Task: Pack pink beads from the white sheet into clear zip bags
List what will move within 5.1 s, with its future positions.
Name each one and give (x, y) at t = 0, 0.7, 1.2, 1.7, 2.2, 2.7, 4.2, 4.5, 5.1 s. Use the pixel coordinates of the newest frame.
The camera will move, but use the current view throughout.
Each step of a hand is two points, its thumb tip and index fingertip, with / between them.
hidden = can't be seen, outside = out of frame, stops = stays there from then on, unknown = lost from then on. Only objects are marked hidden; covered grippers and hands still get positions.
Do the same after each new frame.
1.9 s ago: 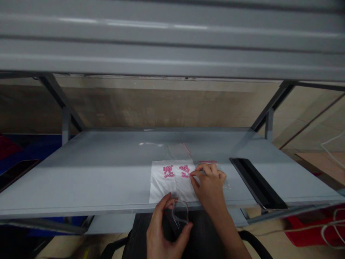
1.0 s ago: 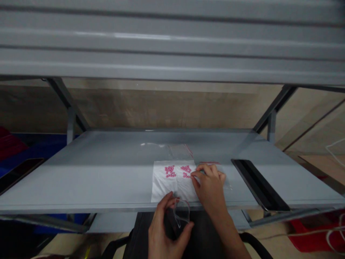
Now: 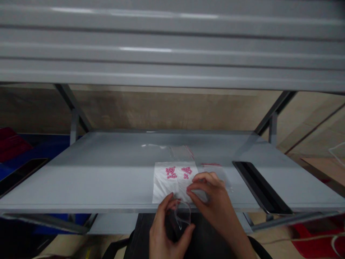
clear zip bag: (181, 217) (188, 219) (180, 230) (184, 225) (188, 226) (184, 228) (138, 186) (143, 181) (143, 182)
left hand: (184, 222)/(172, 196) (187, 227)/(185, 214) (167, 221)/(170, 225) (166, 223)/(170, 231) (173, 228)/(175, 227) (168, 225)/(172, 225) (133, 172)/(136, 174) (137, 173)/(137, 163) (157, 184)/(163, 176)
right hand: (190, 190)/(187, 191) (199, 205)/(196, 212) (193, 221)/(191, 231) (188, 234)/(180, 210) (185, 226)/(180, 230) (182, 223)/(182, 230) (150, 171)/(141, 170) (190, 172)/(182, 167) (219, 180)/(215, 176)

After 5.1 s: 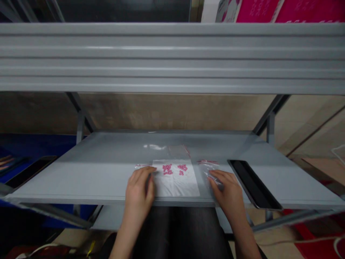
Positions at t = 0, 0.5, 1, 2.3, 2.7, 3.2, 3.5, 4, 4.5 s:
clear zip bag: (210, 173) (187, 180) (172, 206) (173, 224) (175, 222) (170, 217) (171, 211) (175, 207) (174, 205)
left hand: (153, 179)/(159, 172) (187, 186)/(188, 180) (162, 198)/(159, 187) unknown
right hand: (212, 177)/(209, 173) (196, 194)/(192, 181) (184, 203)/(185, 207) (182, 224)/(186, 234) (184, 219)/(187, 224) (180, 212)/(184, 218) (184, 181)/(184, 188) (182, 176)/(181, 179) (182, 178)/(180, 181)

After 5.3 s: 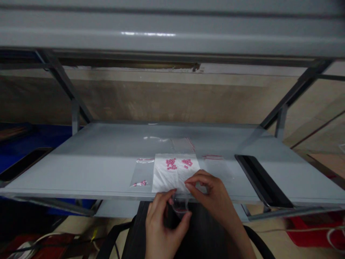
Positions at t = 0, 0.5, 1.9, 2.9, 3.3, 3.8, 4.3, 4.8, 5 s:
clear zip bag: (181, 204) (178, 204) (179, 207) (184, 206) (181, 216) (186, 215) (185, 215) (172, 211) (156, 206)
left hand: (183, 209)/(177, 192) (180, 208)/(175, 191) (180, 211)/(176, 197) (176, 212)/(181, 201) (170, 211)/(172, 215) (175, 216)/(179, 222) (174, 214)/(177, 221) (162, 209)/(165, 215) (145, 200)/(147, 203)
right hand: (188, 183)/(185, 186) (189, 168)/(185, 170) (184, 213)/(179, 209) (196, 199)/(195, 200) (191, 211)/(185, 204) (185, 221)/(181, 217) (185, 215)/(181, 218) (178, 204)/(176, 210) (166, 193)/(159, 198)

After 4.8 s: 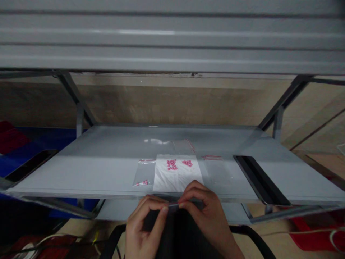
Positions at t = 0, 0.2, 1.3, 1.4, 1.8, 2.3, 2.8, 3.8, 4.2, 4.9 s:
clear zip bag: (174, 208) (159, 202) (143, 171) stops
clear zip bag: (217, 168) (217, 168) (217, 165) (216, 168) (190, 175) (178, 205) (179, 208) (191, 224) (190, 225) (183, 207)
left hand: (164, 205)/(167, 211) (148, 196)/(150, 200) (183, 179)/(186, 169) (190, 185)/(194, 175) (185, 185)/(185, 176) (166, 193)/(161, 182) (182, 220)/(176, 232) (190, 251)/(175, 239) (202, 251)/(191, 209) (190, 211)/(181, 196)
right hand: (179, 201)/(178, 206) (168, 190)/(161, 194) (219, 170)/(216, 168) (221, 169)/(217, 167) (196, 199)/(189, 186) (191, 204)/(194, 206) (180, 231)/(189, 228) (195, 232)/(205, 246) (199, 224)/(207, 232) (192, 167)/(192, 166)

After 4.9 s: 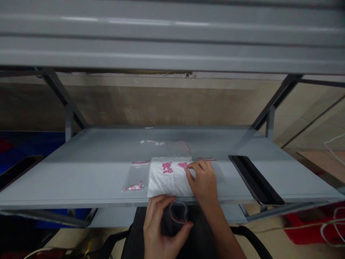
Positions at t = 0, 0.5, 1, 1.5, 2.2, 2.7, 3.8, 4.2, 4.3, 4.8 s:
clear zip bag: (178, 214) (178, 211) (174, 207) (175, 208) (176, 209) (177, 212) (177, 231) (176, 231) (177, 230) (179, 217)
left hand: (186, 217)/(176, 201) (184, 215)/(173, 199) (180, 212)/(170, 196) (181, 212)/(172, 197) (182, 214)/(174, 198) (185, 220)/(175, 200) (189, 254)/(173, 211) (186, 253)/(172, 210) (185, 249)/(170, 208) (184, 223)/(175, 201)
right hand: (188, 169)/(188, 169) (188, 168)/(186, 168) (181, 191)/(177, 195) (190, 166)/(188, 167) (185, 165)/(189, 173) (184, 191)/(181, 195) (190, 163)/(186, 162) (188, 164)/(186, 166) (188, 167)/(186, 170) (188, 220)/(180, 212)

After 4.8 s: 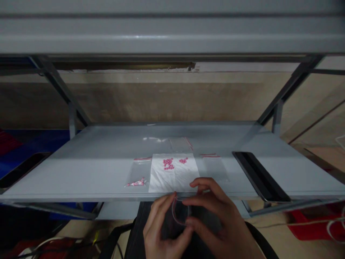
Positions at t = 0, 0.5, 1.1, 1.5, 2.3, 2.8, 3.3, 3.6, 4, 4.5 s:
clear zip bag: (181, 212) (186, 228) (188, 216) (186, 216) (184, 214) (165, 212) (161, 214) (160, 221) (140, 215) (139, 171)
left hand: (186, 218)/(177, 197) (181, 218)/(181, 209) (175, 208)/(174, 213) (173, 209)/(172, 216) (168, 211)/(168, 219) (155, 206)/(155, 212) (148, 211)/(150, 214) (159, 216)/(160, 225) (136, 202)/(139, 208) (134, 158)/(136, 159)
right hand: (190, 215)/(182, 207) (200, 215)/(198, 222) (198, 209)/(194, 201) (198, 206)/(200, 206) (178, 214)/(174, 218) (170, 207)/(169, 210) (169, 207)/(169, 212) (164, 212)/(164, 218) (149, 198)/(147, 206) (161, 160)/(153, 156)

